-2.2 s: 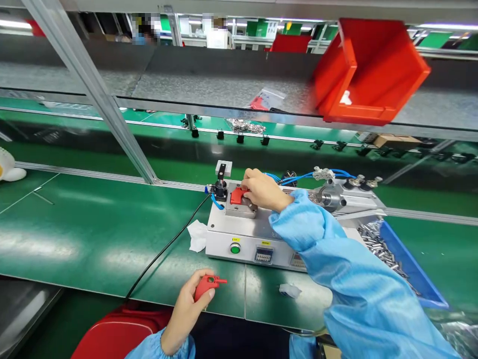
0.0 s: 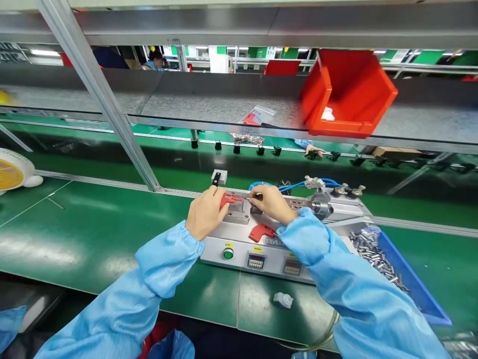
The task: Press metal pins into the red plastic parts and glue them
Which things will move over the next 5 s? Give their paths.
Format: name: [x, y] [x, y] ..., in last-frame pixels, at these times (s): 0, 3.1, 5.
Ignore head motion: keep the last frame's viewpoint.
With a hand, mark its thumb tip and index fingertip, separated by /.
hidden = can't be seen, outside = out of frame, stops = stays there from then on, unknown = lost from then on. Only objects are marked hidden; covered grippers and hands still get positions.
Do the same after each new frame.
right hand: [253, 196]/[251, 200] [320, 307]/[318, 287] unknown

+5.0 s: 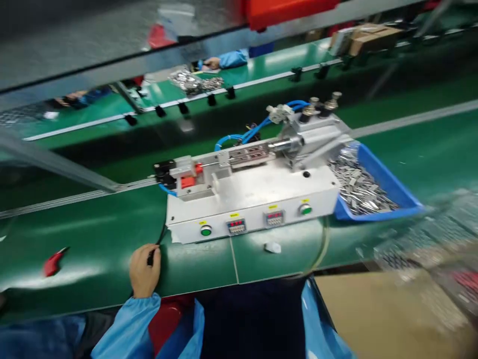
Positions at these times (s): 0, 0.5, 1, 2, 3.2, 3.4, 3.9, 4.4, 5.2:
red plastic pistol-shaped part: hidden hidden [267, 267] [226, 253] [226, 256] [226, 256] [224, 259] [214, 262] [209, 250]
small white glue bottle: [273, 247] [273, 247] [273, 247] [276, 251] [270, 257] [271, 257] [271, 246] stops
left hand: [157, 247]/[159, 247] [147, 244]/[149, 242] [266, 279]/[274, 258] [228, 248]/[234, 251] [231, 255]/[234, 251] [230, 254]/[234, 252] [228, 253]/[227, 248] [216, 256]/[214, 248] [212, 245]/[216, 240]

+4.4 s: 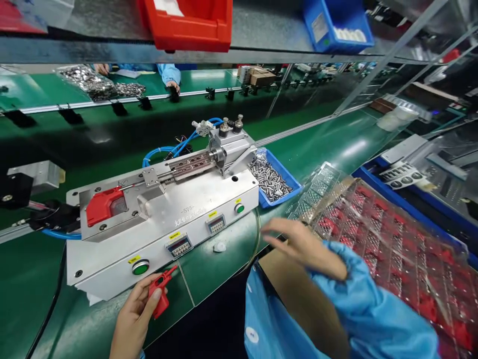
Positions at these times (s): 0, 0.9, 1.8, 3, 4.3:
red plastic pistol-shaped part: [102, 204] [102, 204] [100, 192] [179, 203] [177, 206]
red plastic pistol-shaped part: [160, 290] [150, 281] [136, 293] [117, 183] [103, 198]
small metal pin: [128, 186] [128, 186] [128, 174] [199, 188] [195, 192]
left hand: [160, 283]/[159, 274] [152, 273]/[158, 264] [136, 289]/[142, 273] [106, 183]/[112, 185] [140, 261]/[149, 251]

